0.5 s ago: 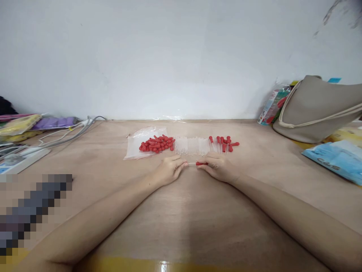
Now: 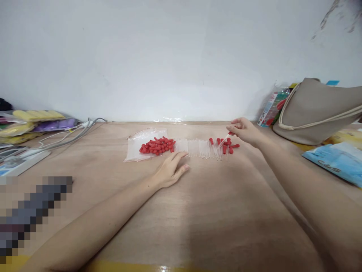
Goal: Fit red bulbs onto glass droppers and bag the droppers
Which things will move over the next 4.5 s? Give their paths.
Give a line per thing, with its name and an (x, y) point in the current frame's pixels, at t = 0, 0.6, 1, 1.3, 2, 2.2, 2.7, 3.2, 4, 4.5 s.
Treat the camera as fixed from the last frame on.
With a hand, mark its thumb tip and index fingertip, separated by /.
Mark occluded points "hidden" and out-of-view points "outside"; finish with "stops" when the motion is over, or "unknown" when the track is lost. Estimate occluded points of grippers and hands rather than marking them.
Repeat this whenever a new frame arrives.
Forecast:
red rubber bulb: (235, 147) (235, 147) (235, 147) (235, 147) (235, 147) (235, 147) (235, 147) (236, 145) (202, 159) (203, 162)
clear glass dropper tube: hidden hidden hidden hidden (219, 150) (220, 148) (188, 163) (184, 155) (190, 159) (192, 162)
left hand: (187, 167)/(189, 155) (188, 168)/(191, 160) (188, 168)/(191, 163) (188, 168)/(190, 166) (189, 169)/(190, 167) (189, 169)/(190, 167) (188, 155)/(188, 161) (183, 153)/(187, 154) (186, 161)/(190, 159) (188, 164)/(193, 161)
right hand: (226, 126)/(228, 127) (222, 142)/(225, 143) (223, 148)/(226, 149) (223, 147)/(223, 148) (220, 148)/(225, 149) (219, 144)/(226, 146) (184, 164)/(187, 167) (239, 147)/(236, 143) (204, 162)/(199, 159) (201, 163)/(198, 163)

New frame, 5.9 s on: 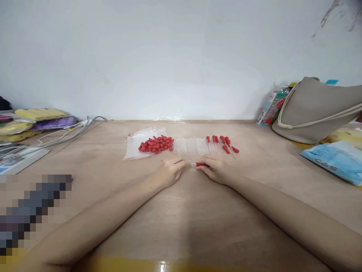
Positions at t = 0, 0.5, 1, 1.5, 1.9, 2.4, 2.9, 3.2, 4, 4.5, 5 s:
red rubber bulb: (201, 165) (199, 164) (208, 139) (219, 138) hidden hidden hidden hidden hidden hidden hidden
clear glass dropper tube: (190, 164) (189, 165) (199, 149) (221, 148) hidden hidden hidden hidden hidden hidden hidden
red rubber bulb: (226, 150) (226, 150) (226, 150) (226, 150) (226, 148) (204, 160) (190, 164) (188, 165) (187, 157) (186, 160) (187, 164)
clear glass dropper tube: hidden hidden hidden hidden hidden hidden (215, 149) (215, 149) (198, 159) (197, 162) (197, 165)
left hand: (183, 166)/(192, 165) (187, 167)/(192, 165) (191, 169)/(192, 154) (190, 167)/(192, 160) (190, 168)/(192, 164) (191, 166)/(193, 153) (188, 167)/(188, 164) (187, 167)/(191, 165) (186, 159)/(190, 157) (188, 162)/(191, 161) (191, 167)/(191, 166)
right hand: (200, 166)/(197, 167) (196, 167)/(193, 165) (210, 136)/(209, 136) (218, 134)/(220, 135) (224, 148)/(223, 148) (201, 154)/(206, 150) (213, 143)/(214, 145) (212, 144)/(217, 148) (207, 161)/(202, 160) (204, 163)/(198, 165) (203, 166)/(198, 167)

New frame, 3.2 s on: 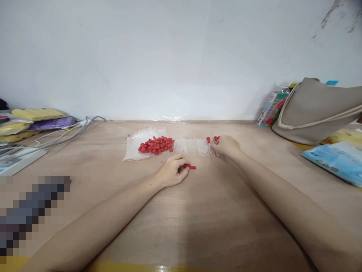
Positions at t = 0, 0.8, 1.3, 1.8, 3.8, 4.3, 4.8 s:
red rubber bulb: (189, 166) (188, 159) (188, 161) (189, 166) hidden hidden hidden
clear glass dropper tube: (215, 150) (199, 160) (198, 163) (198, 166) hidden hidden hidden
red rubber bulb: hidden (228, 140) (228, 140) (228, 140) (228, 140) (224, 132) (184, 157)
left hand: (188, 168)/(192, 166) (186, 160)/(191, 158) (189, 163)/(192, 162) (191, 168)/(192, 167) (187, 166)/(191, 162) (189, 165)/(191, 160) (190, 161)/(190, 159)
right hand: (212, 145)/(218, 148) (208, 162)/(203, 161) (205, 164)/(199, 166) (204, 167)/(199, 168) unknown

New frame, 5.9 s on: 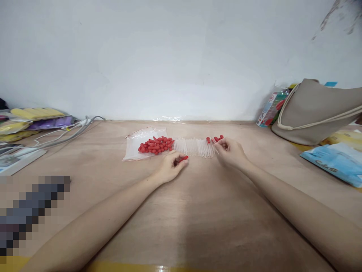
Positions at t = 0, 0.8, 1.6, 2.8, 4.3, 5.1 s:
red rubber bulb: (183, 158) (186, 161) (188, 168) (231, 144) hidden hidden
clear glass dropper tube: (215, 148) (198, 163) (198, 168) hidden hidden hidden
red rubber bulb: (236, 151) (236, 151) (236, 151) hidden (189, 164) (190, 165)
left hand: (187, 161)/(187, 161) (189, 163)/(190, 162) (192, 170)/(192, 170) (187, 166)/(190, 157) (192, 167)/(194, 164) (191, 167)/(193, 165)
right hand: (215, 146)/(216, 149) (205, 167)/(201, 166) (204, 167)/(205, 173) (224, 144)/(228, 147) (195, 162)/(195, 161) (222, 149)/(222, 151)

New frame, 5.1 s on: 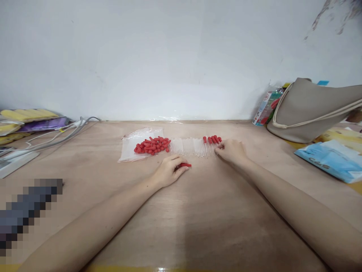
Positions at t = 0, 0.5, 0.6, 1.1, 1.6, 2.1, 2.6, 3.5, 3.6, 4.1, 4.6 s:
red rubber bulb: (186, 165) (185, 165) (185, 164) (179, 157) (179, 159) (180, 162) (183, 166) (182, 169) (182, 169) (222, 129) (218, 139)
clear glass dropper tube: (217, 150) (219, 148) (222, 145) (196, 158) (194, 160) (194, 162) (194, 165) (192, 169) (192, 169) (228, 139) hidden
left hand: (187, 167)/(189, 165) (187, 167)/(189, 166) (187, 166)/(189, 165) (181, 160)/(182, 158) (182, 160)/(183, 159) (185, 164)/(187, 162) (187, 169)/(188, 167) (186, 172)/(188, 170) (186, 171)/(188, 170) (184, 166)/(186, 154) (184, 167)/(187, 159)
right hand: (218, 148)/(219, 151) (221, 148)/(224, 151) (225, 146)/(229, 151) (209, 158)/(211, 162) (206, 163)/(197, 163) (200, 163)/(197, 165) (200, 164)/(196, 166) (194, 168)/(194, 174) (193, 168)/(193, 175) (222, 137)/(225, 143) (216, 144)/(221, 147)

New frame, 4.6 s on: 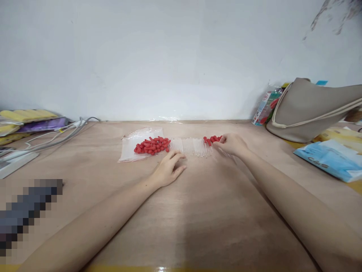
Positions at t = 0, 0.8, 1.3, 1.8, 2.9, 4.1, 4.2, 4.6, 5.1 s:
red rubber bulb: hidden hidden (230, 138) (188, 168) (181, 158) (181, 160) (181, 160) (183, 166) (183, 167)
clear glass dropper tube: hidden hidden hidden hidden (197, 160) (192, 161) (192, 161) (194, 165) (194, 167)
left hand: (185, 167)/(187, 159) (185, 167)/(188, 161) (185, 167)/(188, 159) (186, 168)/(191, 165) (181, 160)/(184, 157) (184, 162)/(186, 161) (184, 163)/(187, 161) (186, 167)/(189, 168) (187, 170)/(188, 170)
right hand: (216, 144)/(221, 147) (225, 140)/(230, 144) (226, 138)/(230, 144) (193, 158)/(195, 161) (208, 162)/(208, 163) (199, 165)/(194, 164) (199, 165)/(194, 164) (200, 164)/(196, 165) (199, 166)/(196, 169)

